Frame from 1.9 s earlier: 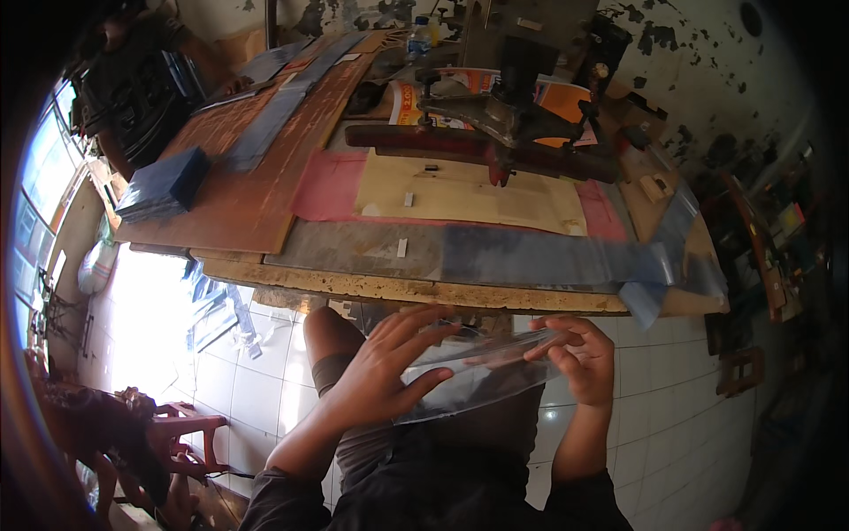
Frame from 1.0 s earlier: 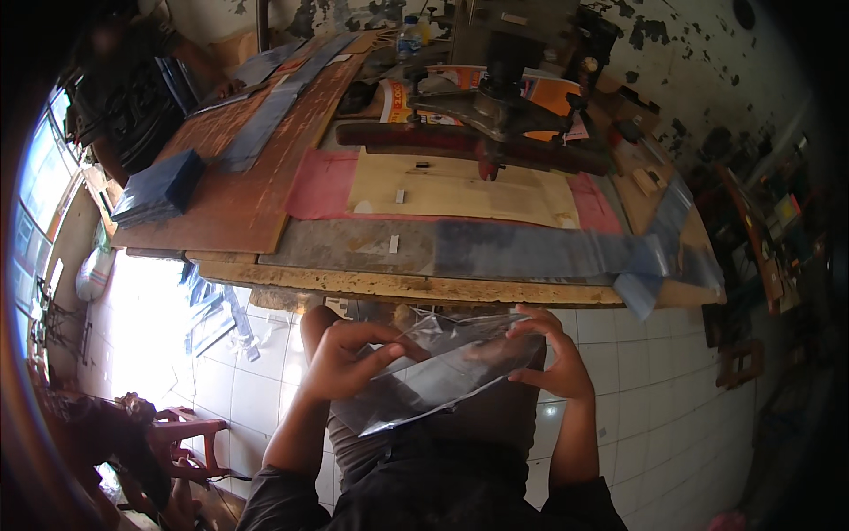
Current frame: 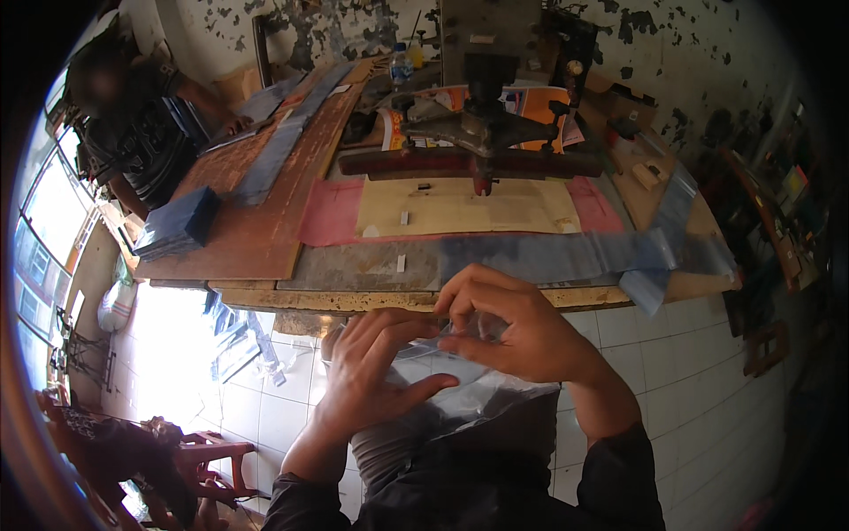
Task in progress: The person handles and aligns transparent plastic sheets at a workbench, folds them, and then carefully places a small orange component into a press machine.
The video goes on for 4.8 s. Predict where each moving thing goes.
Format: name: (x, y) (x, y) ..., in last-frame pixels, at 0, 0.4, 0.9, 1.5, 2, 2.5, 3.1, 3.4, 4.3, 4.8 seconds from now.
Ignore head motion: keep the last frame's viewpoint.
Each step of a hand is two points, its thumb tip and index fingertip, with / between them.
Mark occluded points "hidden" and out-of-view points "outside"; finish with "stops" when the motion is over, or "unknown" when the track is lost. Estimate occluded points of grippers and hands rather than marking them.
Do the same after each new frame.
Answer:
transparent plastic pouch: (458, 385) (448, 369) (457, 364) (474, 393) (481, 399) (487, 398) (474, 386) (472, 386) (489, 399) (494, 384)
left hand: (446, 367)/(429, 322) (357, 328)/(344, 306) (320, 345)/(343, 335) (435, 398)/(444, 391) (450, 401)/(453, 400) (468, 384)/(470, 381) (451, 370)/(460, 365) (450, 364)/(454, 361) (459, 385)/(462, 381) (461, 363)/(457, 339)
right hand: (451, 352)/(465, 328) (527, 415)/(503, 331) (532, 404)/(559, 305) (526, 417)/(499, 347) (535, 418)/(505, 353) (542, 417)/(516, 358) (531, 380)/(537, 327) (526, 399)/(518, 398) (542, 393)/(536, 394) (552, 381)/(554, 382)

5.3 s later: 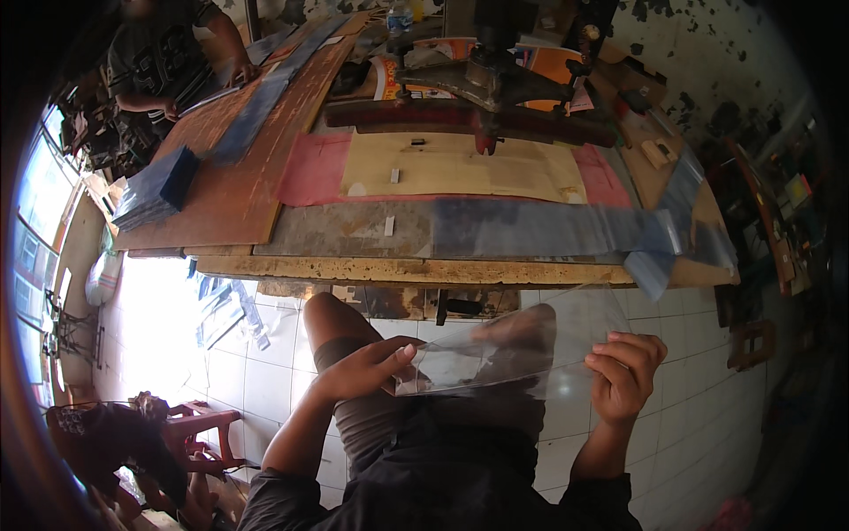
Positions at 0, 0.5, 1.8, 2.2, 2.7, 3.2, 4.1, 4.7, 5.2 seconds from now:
transparent plastic pouch: (511, 358) (445, 361) (445, 343) (452, 335) (435, 358) (443, 315) (499, 148) (490, 143) (495, 163)
left hand: (417, 360)/(420, 351) (397, 320)/(403, 282) (426, 295)/(444, 243) (424, 313)/(452, 248) (415, 325)/(443, 245) (355, 291)/(305, 202) (401, 188)/(344, 128) (380, 234)/(371, 232) (388, 246)/(373, 228)
right hand: (589, 353)/(590, 361) (482, 433)/(483, 424) (444, 380)/(468, 285) (466, 342)/(472, 285) (470, 333)/(481, 322) (601, 262)/(596, 255) (607, 204)/(612, 192) (569, 239)/(575, 229) (569, 245)/(588, 212)

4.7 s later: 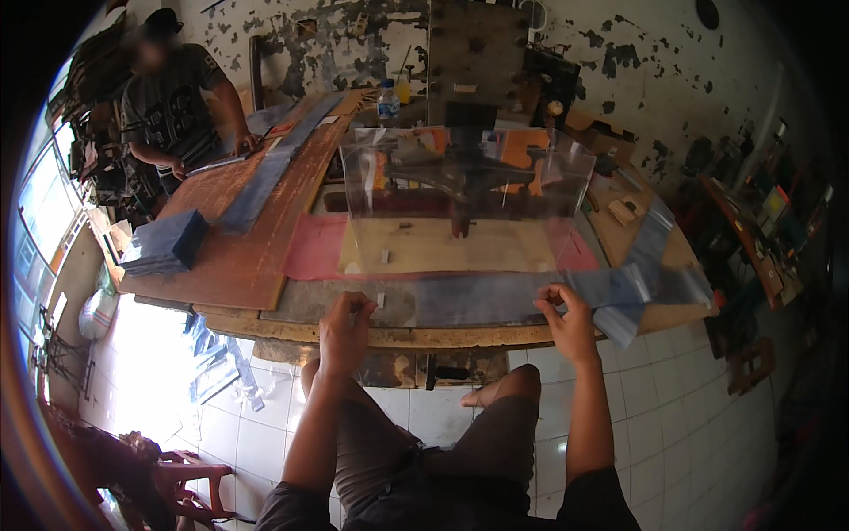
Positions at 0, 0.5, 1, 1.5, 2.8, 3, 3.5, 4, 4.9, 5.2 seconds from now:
transparent plastic pouch: (464, 226) (469, 243) (463, 238) (456, 247) (496, 289) (499, 292) (495, 297) (497, 308) (425, 340) (416, 346)
left hand: (372, 307)/(365, 305) (380, 317)/(367, 302) (368, 285)/(350, 235) (375, 306)/(355, 248) (379, 355)/(368, 284) (385, 363)/(372, 288) (393, 366)/(374, 297) (406, 374)/(375, 306) (301, 365)/(335, 321) (289, 369)/(324, 323)
right hand: (539, 303)/(544, 294) (538, 309)/(555, 277) (545, 289)/(548, 236) (551, 296)/(551, 252) (594, 335)/(595, 276) (598, 334)/(597, 278) (596, 336)/(592, 284) (594, 339)/(589, 290) (507, 412)/(559, 305) (486, 428)/(549, 315)

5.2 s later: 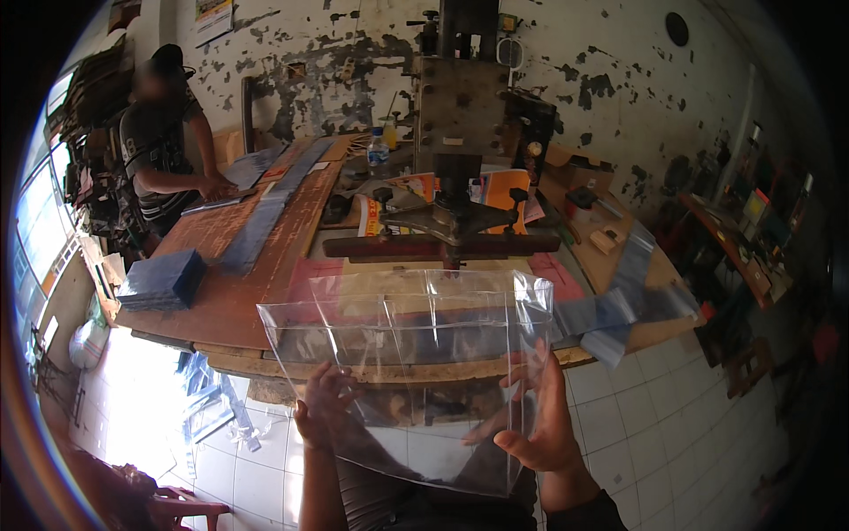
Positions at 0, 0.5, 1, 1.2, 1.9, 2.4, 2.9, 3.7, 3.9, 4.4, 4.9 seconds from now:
transparent plastic pouch: (418, 378) (418, 382) (420, 380) (423, 393) (441, 427) (437, 440) (473, 411) (472, 411) (472, 411) (458, 445) (571, 445)
left hand: (296, 405)/(327, 362) (295, 409)/(325, 363) (289, 411)/(321, 362) (301, 395)/(328, 365) (407, 397)/(409, 388) (440, 406)/(437, 391) (377, 395)/(371, 374) (375, 397)/(358, 373) (375, 397)/(360, 369) (401, 440)/(408, 434) (486, 416)/(488, 398)
right hand: (490, 445)/(538, 341) (491, 446)/(541, 346) (497, 435)/(543, 342) (519, 411)/(550, 339) (493, 458)/(494, 444) (493, 383)/(494, 368) (597, 320)/(593, 322) (593, 333)/(588, 329) (596, 334)/(589, 330) (568, 341)/(567, 345) (682, 284)/(683, 300)

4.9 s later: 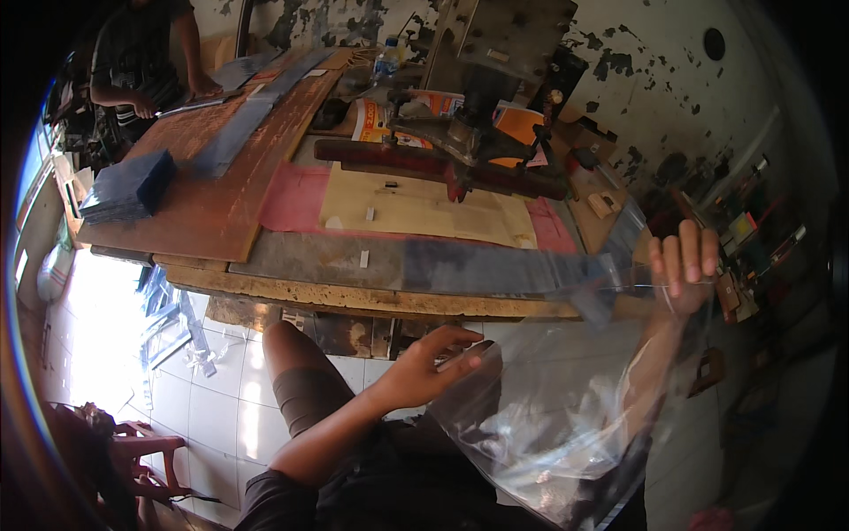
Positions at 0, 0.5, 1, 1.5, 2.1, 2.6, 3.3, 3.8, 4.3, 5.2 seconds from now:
transparent plastic pouch: (570, 405) (613, 403) (593, 398) (537, 341) (466, 333) (470, 321) (455, 337) (455, 346) (448, 349) (451, 338)
left hand: (473, 360)/(475, 340) (504, 346)/(508, 343) (503, 339)/(500, 339) (466, 276)/(462, 272) (441, 266)/(430, 242) (365, 224)/(368, 212) (366, 209)/(358, 187) (348, 193)/(359, 161) (335, 199)/(348, 162) (315, 248)/(318, 221)
right hand: (707, 263)/(704, 279) (763, 291)/(758, 293) (748, 299)/(741, 311) (677, 399)/(656, 376) (571, 267)/(560, 269) (600, 241)/(583, 244) (599, 238)/(585, 247) (598, 241)/(583, 250) (594, 240)/(576, 249) (577, 267)/(557, 282)

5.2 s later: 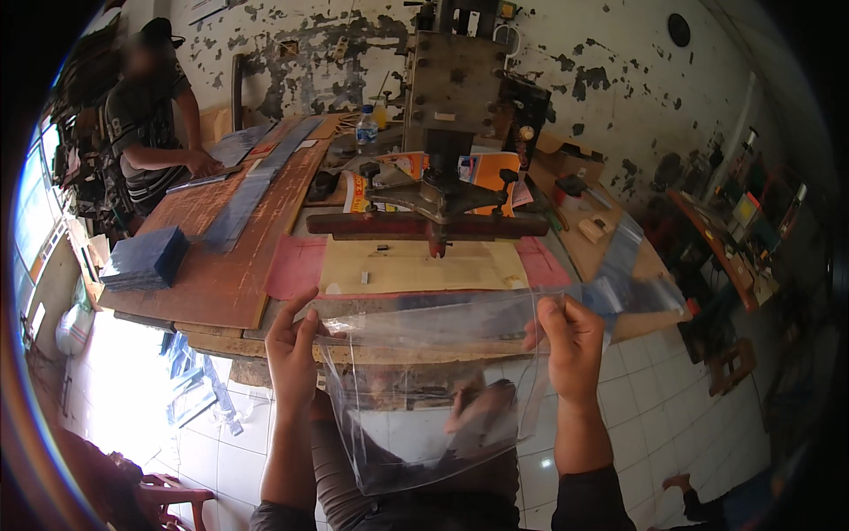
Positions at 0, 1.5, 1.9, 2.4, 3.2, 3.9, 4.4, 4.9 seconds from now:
transparent plastic pouch: (435, 382) (461, 405) (456, 387) (479, 373) (478, 372) (469, 371) stops
left hand: (314, 313)/(315, 290) (435, 372)/(432, 365) (407, 363)/(405, 352) (376, 341)/(374, 330) (365, 324)/(363, 293) (366, 317)/(365, 288) (368, 316)/(363, 299) (368, 319)/(373, 297)
right hand: (544, 304)/(530, 320) (513, 362)/(523, 348) (541, 333)/(539, 318) (605, 312)/(606, 295) (612, 297)/(612, 281) (593, 290)/(592, 281) (585, 293)/(584, 283) (576, 297)/(576, 288)

